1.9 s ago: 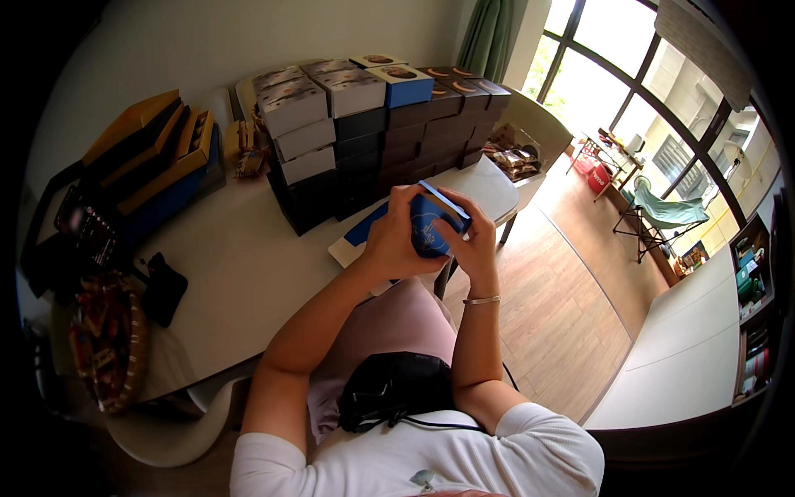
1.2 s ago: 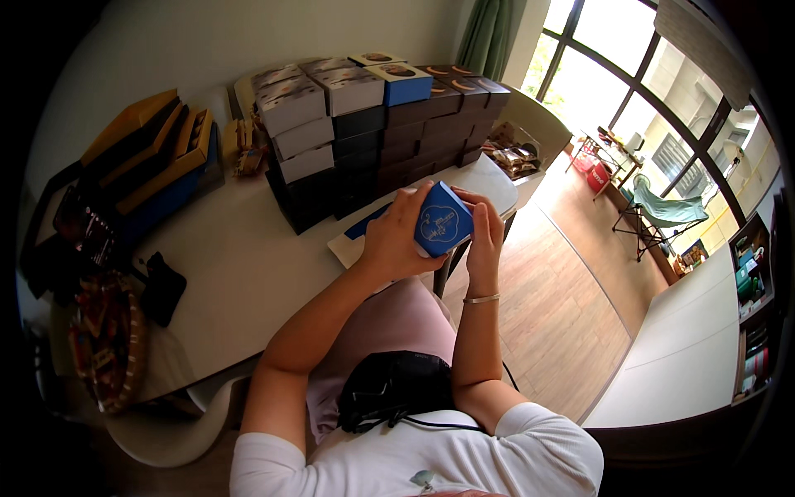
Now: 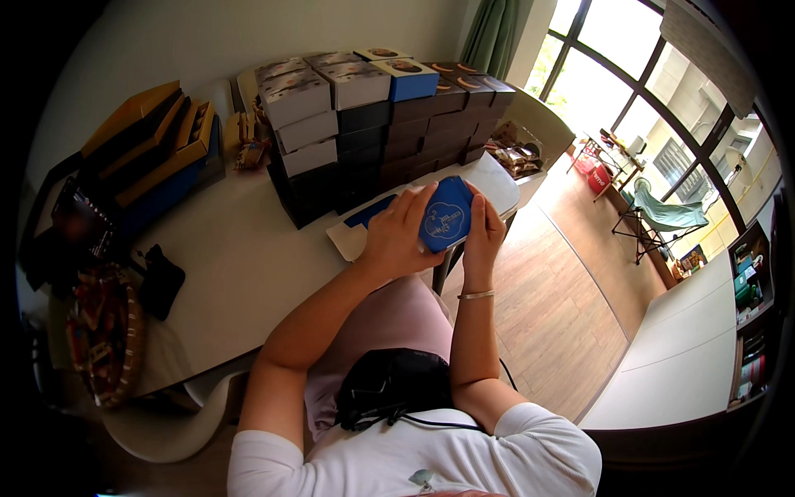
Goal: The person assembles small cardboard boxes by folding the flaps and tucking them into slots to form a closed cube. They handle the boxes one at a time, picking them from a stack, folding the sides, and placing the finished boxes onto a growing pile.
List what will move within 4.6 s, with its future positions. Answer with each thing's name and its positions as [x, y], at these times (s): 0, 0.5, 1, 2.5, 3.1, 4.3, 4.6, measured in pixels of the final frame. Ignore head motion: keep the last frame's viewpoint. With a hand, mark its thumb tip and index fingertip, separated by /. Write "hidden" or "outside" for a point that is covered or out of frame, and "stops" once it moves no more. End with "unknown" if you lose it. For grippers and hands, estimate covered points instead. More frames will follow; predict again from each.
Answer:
small blue cardboard box: [445, 215] [440, 214] [440, 212] [435, 200] [433, 215] [440, 217] [440, 214]
left hand: [437, 247]/[434, 184] [433, 251]/[433, 181] [435, 248]/[432, 178] [444, 226]/[422, 181] [409, 189]/[425, 185] [444, 246]/[426, 188] [443, 246]/[423, 189]
right hand: [478, 195]/[466, 185] [472, 199]/[461, 185] [474, 197]/[465, 186] [475, 200]/[474, 182] [436, 215]/[457, 184] [463, 205]/[465, 189] [471, 209]/[460, 191]

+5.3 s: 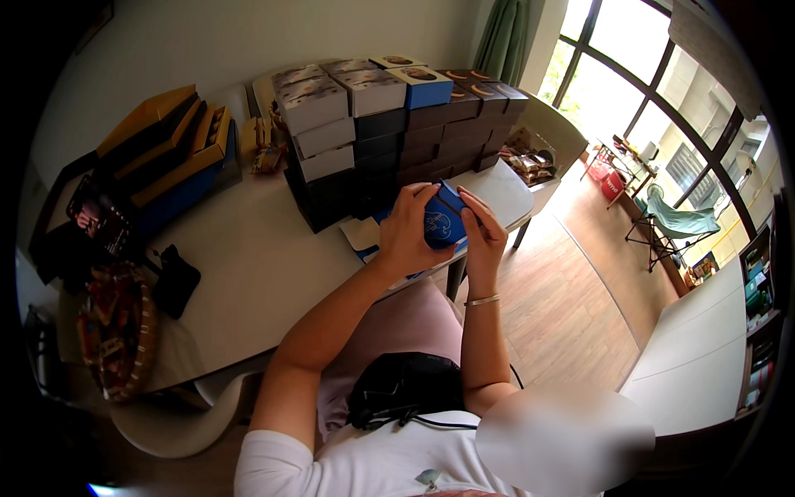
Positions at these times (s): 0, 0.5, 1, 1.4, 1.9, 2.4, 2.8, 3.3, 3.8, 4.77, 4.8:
small blue cardboard box: [445, 216] [443, 217] [434, 217] [435, 210] [421, 213] [422, 206] [454, 205] [487, 39] [434, 63] stops
small blue cardboard box: [375, 232] [375, 232] [375, 232] [375, 232] [375, 232] [375, 232] [375, 232] [375, 232] [375, 232] [409, 239] [410, 238]
left hand: [451, 244]/[436, 186] [449, 242]/[441, 188] [451, 242]/[449, 191] [450, 236]/[429, 184] [389, 186]/[436, 185] [392, 196]/[425, 192] [409, 168]/[459, 179] [433, 51]/[417, 43] [414, 72]/[400, 73] [413, 257]/[396, 208] [414, 257]/[399, 211]
right hand: [463, 209]/[462, 194] [457, 209]/[459, 195] [449, 213]/[453, 193] [434, 226]/[449, 197] [416, 253]/[446, 182] [431, 263]/[461, 193] [463, 247]/[484, 181] [490, 69]/[508, 47] [429, 76]/[450, 59] [423, 229]/[433, 244] [421, 228]/[433, 244]

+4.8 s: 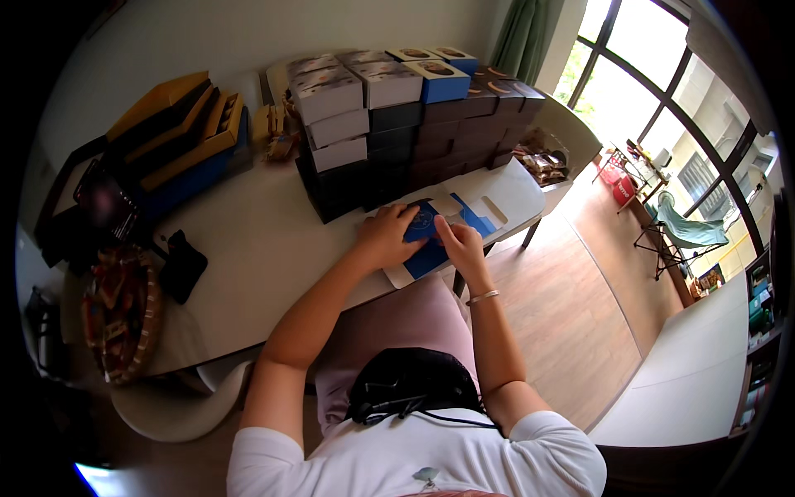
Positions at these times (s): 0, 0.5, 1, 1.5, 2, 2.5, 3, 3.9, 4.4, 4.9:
small blue cardboard box: [424, 232] [448, 206] [436, 190] [452, 235] [457, 243] [453, 251] [446, 233] [437, 230] stops
left hand: [426, 251]/[413, 205] [424, 209]/[415, 180] [423, 212]/[415, 187] [436, 240]/[429, 205] [441, 249]/[438, 196] [439, 250]/[443, 210] [449, 271]/[434, 191] [447, 262]/[430, 191] [444, 260]/[431, 189] [440, 258]/[432, 182]
right hand: [434, 223]/[446, 240] [482, 215]/[473, 209] [450, 188]/[459, 170] [487, 212]/[469, 200] [476, 218]/[467, 208] [477, 214]/[469, 212] [477, 209]/[473, 209] [459, 215]/[454, 204] [459, 212]/[454, 202] [440, 225]/[449, 199]

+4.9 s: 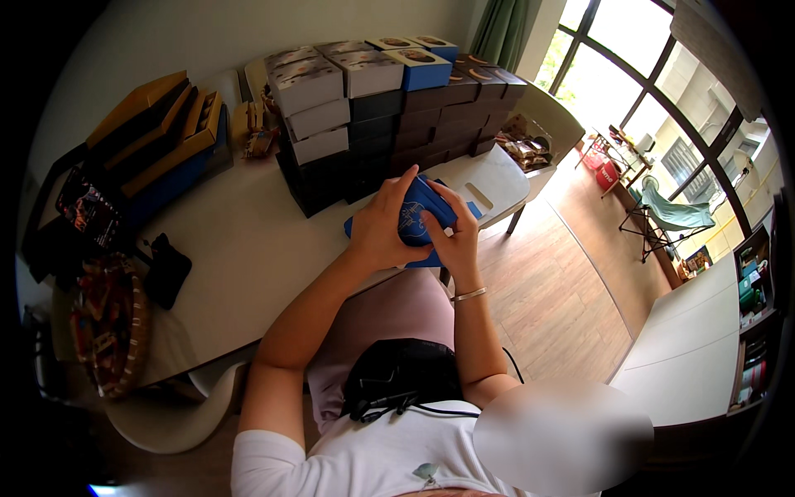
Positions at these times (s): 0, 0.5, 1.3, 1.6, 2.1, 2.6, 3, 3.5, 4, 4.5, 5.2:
small blue cardboard box: [422, 211] [421, 213] [440, 197] [427, 204] [437, 197] [433, 219] [434, 220] [424, 220] [427, 221] [422, 213] [419, 215]
left hand: [426, 244]/[415, 167] [424, 241]/[419, 176] [426, 221]/[380, 155] [415, 212]/[389, 162] [420, 215]/[402, 172] [431, 233]/[419, 180] [428, 228]/[428, 196] [436, 245]/[419, 183] [432, 250]/[421, 192] [431, 244]/[415, 178] [430, 240]/[417, 174]
right hand: [424, 211]/[432, 185] [419, 215]/[427, 185] [472, 195]/[476, 172] [445, 214]/[459, 176] [456, 208]/[471, 186] [461, 200]/[453, 191] [462, 200]/[452, 191] [453, 202]/[444, 202] [448, 207]/[449, 190] [438, 207]/[435, 186] [430, 209]/[430, 188]

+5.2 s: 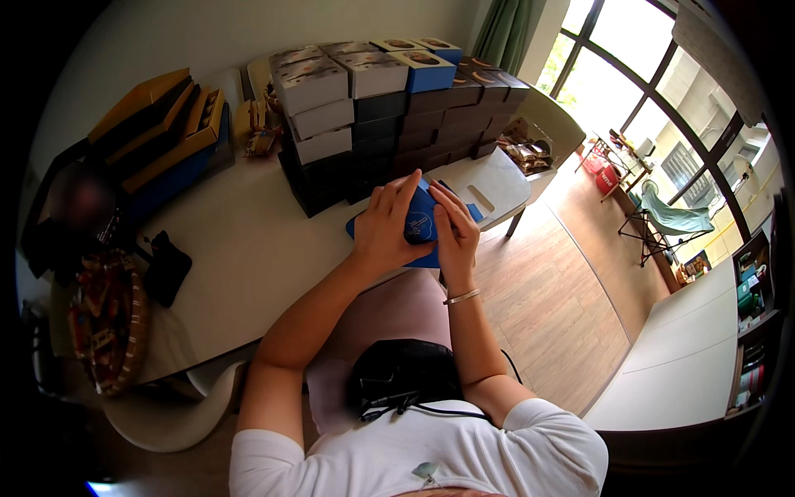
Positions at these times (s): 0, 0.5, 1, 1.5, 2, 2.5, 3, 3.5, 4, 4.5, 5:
small blue cardboard box: [422, 214] [420, 213] [403, 196] [444, 182] [481, 158] [465, 61] stops
small blue cardboard box: [424, 258] [424, 258] [424, 258] [424, 258] [424, 258] [424, 258] [424, 258] [424, 219] [406, 222] [428, 208] [425, 215]
left hand: [432, 238]/[421, 174] [433, 236]/[419, 185] [368, 180]/[411, 176] [419, 173]/[418, 152] [489, 204]/[470, 125] [443, 115]/[426, 54] [457, 140]/[461, 84] [424, 260]/[407, 198] [400, 193]/[392, 189] [415, 195]/[413, 192] [414, 195]/[429, 191]
right hand: [434, 208]/[433, 188] [420, 213]/[423, 189] [403, 241]/[421, 187] [435, 219]/[467, 175] [497, 183]/[491, 161] [458, 82]/[480, 57] [480, 115]/[493, 95] [471, 236]/[478, 222] [463, 213]/[468, 209] [468, 195]/[461, 186] [448, 205]/[456, 190]

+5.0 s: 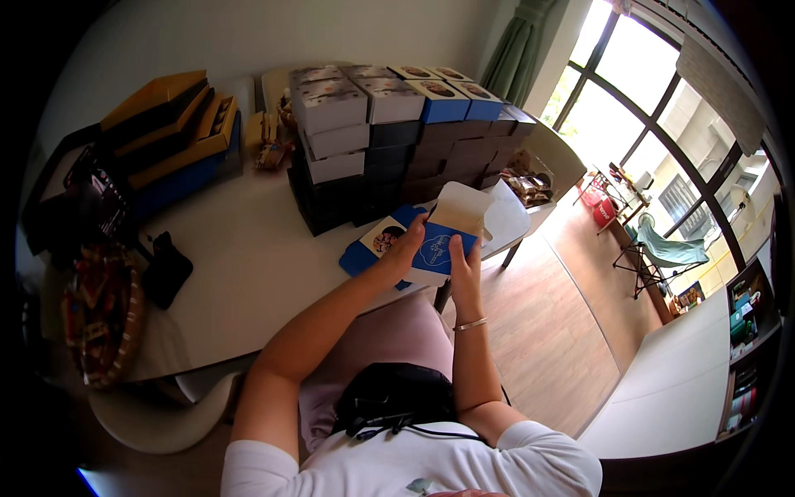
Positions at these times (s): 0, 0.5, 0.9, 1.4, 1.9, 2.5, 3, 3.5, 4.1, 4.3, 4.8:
small blue cardboard box: [445, 242] [453, 247] [458, 255] [456, 255] [456, 263] [451, 269] [460, 258] [459, 256] [456, 264] [460, 262] [452, 257]
left hand: [424, 222]/[436, 219] [444, 274]/[435, 208] [446, 284]/[442, 220] [449, 276]/[444, 214] [453, 282]/[454, 227] [446, 266]/[450, 241] [457, 282]/[450, 220] [454, 297]/[441, 215] [458, 298]/[446, 233] [460, 302]/[446, 226] [452, 290]/[440, 219]
right hand: [454, 234]/[462, 220] [490, 244]/[468, 228] [497, 239]/[471, 227] [490, 238]/[467, 229] [479, 243]/[469, 232] [486, 242]/[473, 230] [497, 241]/[492, 231] [494, 241]/[492, 233] [487, 241]/[485, 230] [493, 239]/[491, 234] [483, 240]/[483, 225]

